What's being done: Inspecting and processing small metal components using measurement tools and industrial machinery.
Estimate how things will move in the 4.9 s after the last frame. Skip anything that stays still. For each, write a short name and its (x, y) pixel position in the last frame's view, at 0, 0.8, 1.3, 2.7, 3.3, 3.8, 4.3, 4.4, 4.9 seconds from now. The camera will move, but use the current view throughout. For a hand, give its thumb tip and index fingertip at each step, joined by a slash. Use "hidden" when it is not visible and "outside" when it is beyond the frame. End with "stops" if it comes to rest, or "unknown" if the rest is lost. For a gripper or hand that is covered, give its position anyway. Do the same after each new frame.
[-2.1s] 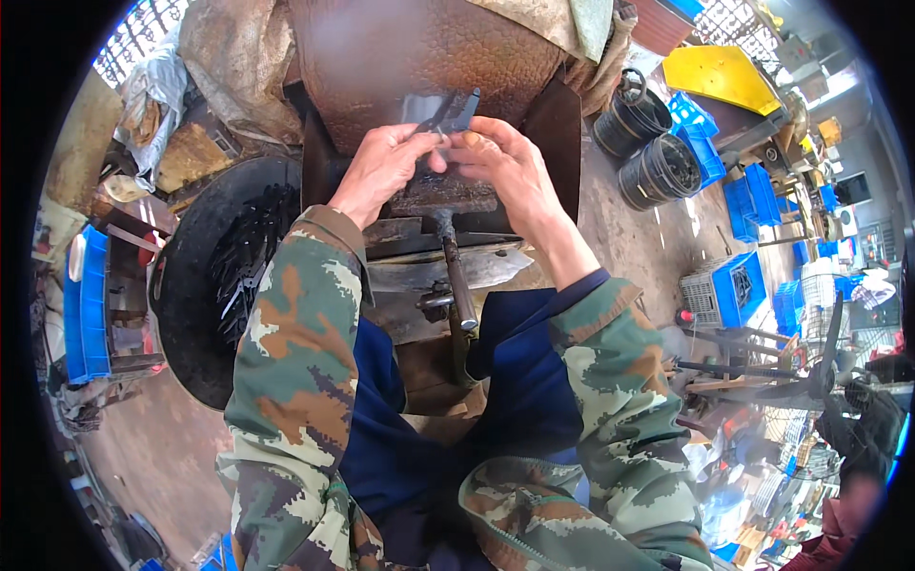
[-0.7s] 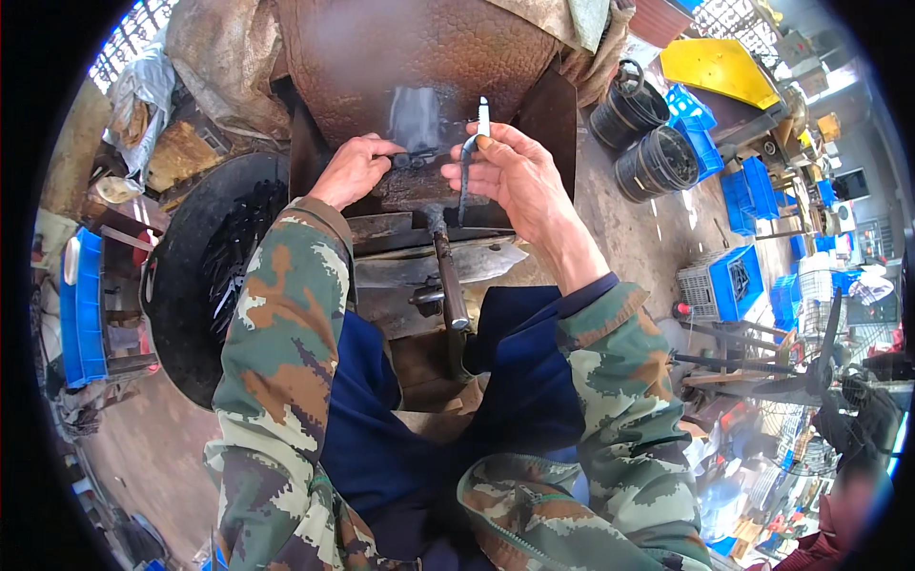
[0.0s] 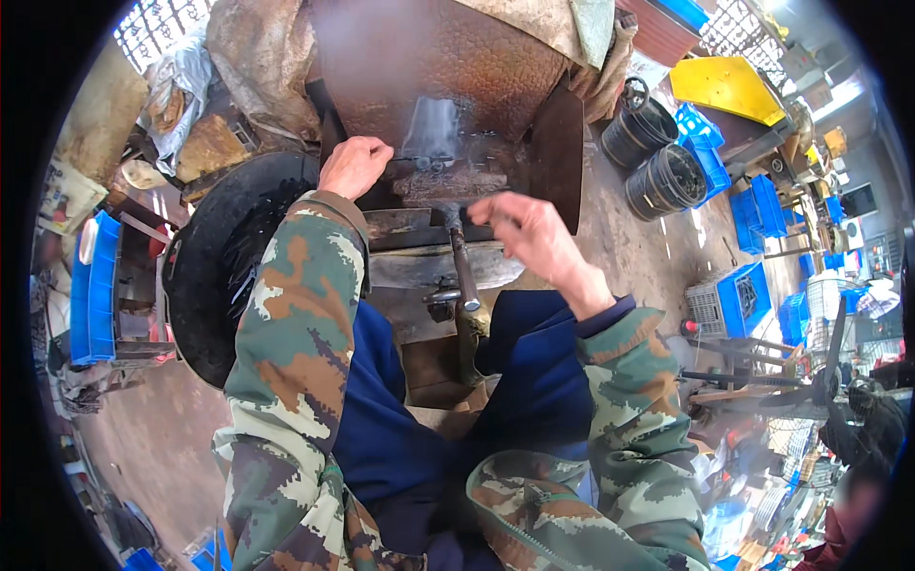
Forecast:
hinged grinding jig with steel lever handle: (459, 250) (462, 135) (473, 86) (474, 72) (472, 75) (469, 78) (474, 78) (476, 77) (468, 76)
dark steel plier half: (407, 158) (396, 123) (389, 101) (390, 99) (386, 100) hidden hidden hidden (385, 101)
left hand: (387, 151)/(384, 150) (385, 118)/(380, 114) (427, 109)/(427, 113) (216, 300)/(218, 287) (212, 312)/(218, 294) (214, 340)/(218, 323) (227, 357)/(226, 348) (229, 359)/(228, 351) (252, 364)/(235, 350)
right hand: (497, 227)/(478, 214) (452, 135)/(459, 124) (464, 52)/(470, 58) (464, 47)/(474, 49) (465, 42)/(471, 47) stops

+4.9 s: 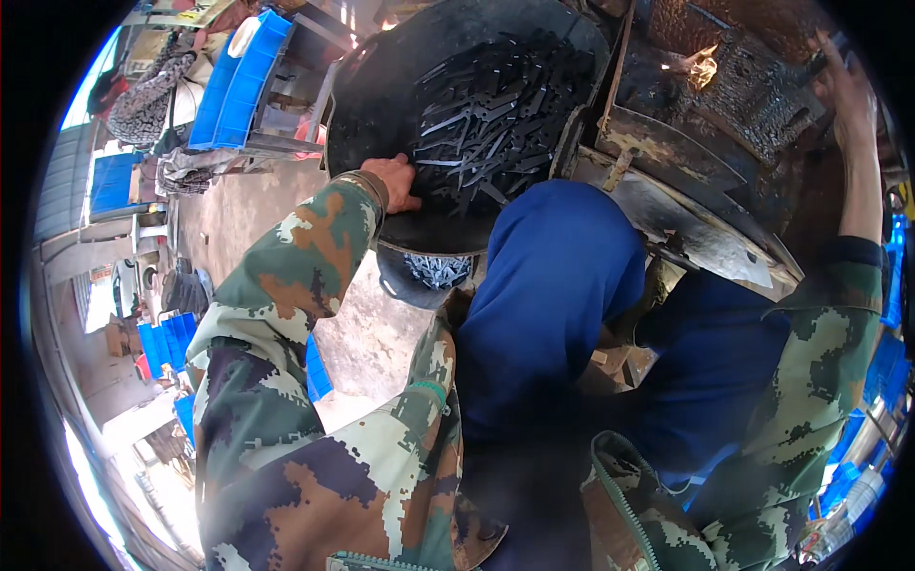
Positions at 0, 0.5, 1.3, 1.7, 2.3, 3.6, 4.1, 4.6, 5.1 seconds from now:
hinged grinding jig with steel lever handle: (811, 67) (812, 68) (814, 67) (805, 59) (818, 69) (817, 64) (818, 60) (824, 67) (833, 169)
dark steel plier half: hidden (421, 171) (371, 149) (445, 102) hidden outside (830, 75) (847, 85) (820, 59)
left hand: (418, 204)/(403, 181) (407, 201)/(396, 186) (350, 188)/(331, 178) (452, 132)/(433, 121) (459, 137)/(461, 112) (699, 12)/(708, 12) (820, 84)/(813, 90) (834, 99)/(825, 100) (819, 78)/(808, 79)
right hand: (818, 33)/(820, 35) (816, 38)/(818, 43) (817, 34)/(815, 39) (823, 40)/(822, 46) (819, 38)/(814, 46) (824, 41)/(821, 48) (819, 44)/(819, 51) (827, 50)/(823, 53) (823, 162)/(822, 143)

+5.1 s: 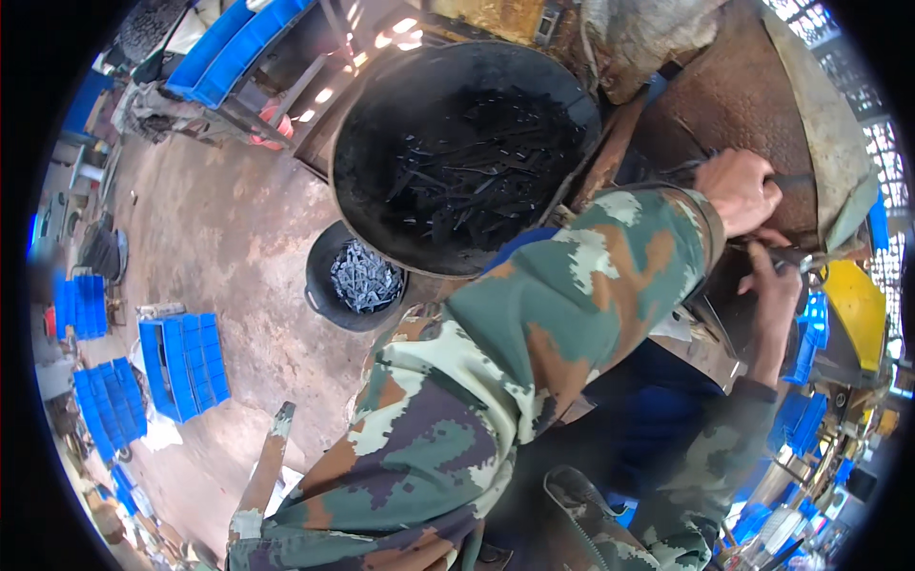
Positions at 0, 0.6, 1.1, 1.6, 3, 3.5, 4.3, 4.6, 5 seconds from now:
hinged grinding jig with steel lever handle: (765, 257) (683, 308) (684, 305) (684, 305) (688, 300) (688, 298) (772, 185) stops
dark steel plier half: hidden (716, 303) (755, 253) (764, 247) hidden hidden (798, 195) (803, 185) (803, 187)
dark steel plier half: (692, 137) (714, 226) (718, 227) (752, 226) hidden hidden (799, 187) stops
dark steel plier half: (781, 180) (712, 178) (705, 189) (726, 178) (669, 176) (661, 169) (684, 149) (692, 142) (703, 132)
left hand: (774, 194)/(764, 192) (709, 183)/(694, 180) (696, 188)/(688, 185) (727, 194)/(718, 203) (669, 157)/(650, 152) (665, 137)/(650, 143) (725, 147)/(717, 148) (730, 147)/(724, 147) (659, 95)/(651, 95)
right hand: (757, 251)/(760, 237) (707, 311)/(702, 295) (748, 239)/(738, 232) (763, 229)/(750, 221) (683, 329)/(689, 302) (668, 337)/(682, 309) (785, 169)/(781, 178) (787, 160)/(779, 167) (788, 163)/(780, 168)

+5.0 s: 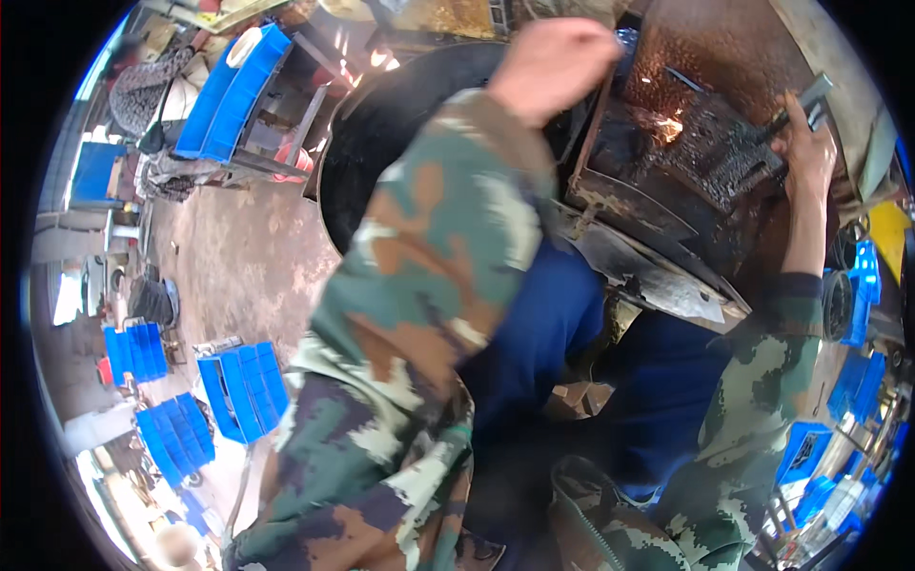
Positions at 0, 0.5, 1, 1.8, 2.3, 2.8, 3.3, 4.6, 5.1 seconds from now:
dark steel plier half: (812, 120) (809, 111) (806, 106) (813, 114) (810, 115) (813, 109) (805, 110) stops
bunch of dark steel plier blanks: hidden hidden hidden (450, 224) (425, 236) (367, 157) (449, 154) (709, 101) (731, 117)
left hand: (609, 54)/(607, 55) (393, 194)/(384, 186) (397, 204)/(391, 193) (429, 250)/(450, 248) (409, 260)/(431, 255) (344, 139)/(356, 136) (435, 108)/(452, 111) (718, 132)/(715, 115) (729, 130)/(730, 134)

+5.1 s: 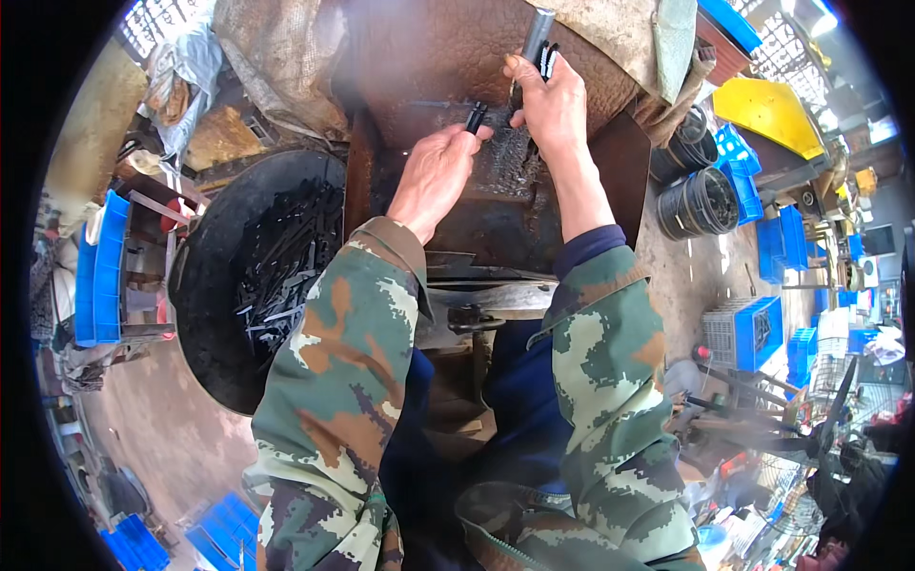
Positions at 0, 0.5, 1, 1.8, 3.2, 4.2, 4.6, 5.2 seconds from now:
hinged grinding jig with steel lever handle: (523, 74) (530, 86) (536, 88) (547, 90) (499, 298) stops
dark steel plier half: (549, 66) (555, 70) (572, 68) (581, 75) (586, 181) (579, 181) (591, 189) (598, 187)
dark steel plier half: (543, 61) (549, 67) (567, 65) (574, 70) (577, 176) (570, 176) (583, 184) (592, 182)
dark steel plier half: (436, 104) (431, 108) (428, 104) (438, 106) (516, 188) (530, 185) (533, 194) (545, 188)
bunch of dark steel plier blanks: (473, 121) (476, 125) (488, 122) (512, 118) (471, 139) (470, 172) (460, 176) (469, 176)
left hand: (470, 138)/(483, 136) (476, 143)/(478, 130) (493, 124)/(490, 126) (500, 131)/(493, 128) (483, 161)/(480, 171) (454, 180)/(464, 174) (446, 188)/(458, 178) (455, 183)/(463, 175)
right hand: (512, 60)/(517, 68) (514, 60)/(516, 65) (531, 58)/(535, 63) (539, 67)/(540, 71) (549, 178)/(540, 173) (547, 175)/(534, 178) (557, 176)/(540, 183) (576, 167)/(559, 172)

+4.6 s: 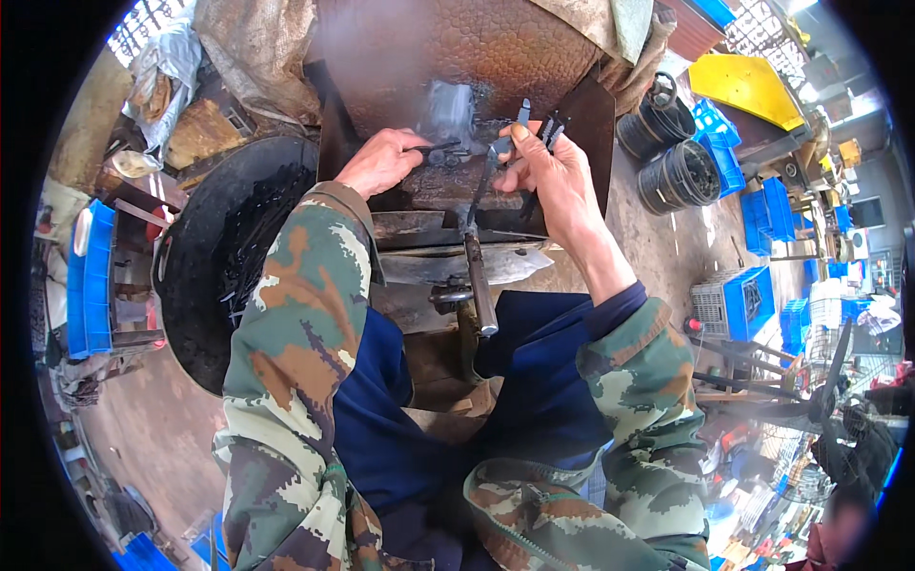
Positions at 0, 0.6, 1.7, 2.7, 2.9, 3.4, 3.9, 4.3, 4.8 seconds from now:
hinged grinding jig with steel lever handle: (473, 257) (473, 257) (478, 248) (493, 58) (508, 50) (489, 54) stops
dark steel plier half: (553, 140) (562, 139) hidden (527, 34) (544, 30) hidden hidden hidden hidden
dark steel plier half: (545, 136) (554, 135) hidden (521, 32) (537, 26) hidden hidden hidden hidden
bunch of dark steel plier blanks: (429, 147) (437, 145) (386, 111) hidden hidden (212, 236) hidden hidden hidden
left hand: (416, 159)/(427, 150) (423, 152)/(432, 146) (384, 122)/(388, 126) (448, 92)/(446, 100) (453, 88)/(452, 96) (233, 240)/(229, 248) (244, 329)/(230, 326) (243, 325)/(231, 324) (238, 322)/(228, 329)
right hand: (517, 129)/(502, 139) (537, 121)/(522, 129) (489, 280)/(469, 254) (488, 35)/(488, 41) (503, 28)/(504, 33) (482, 25)/(491, 25) stops

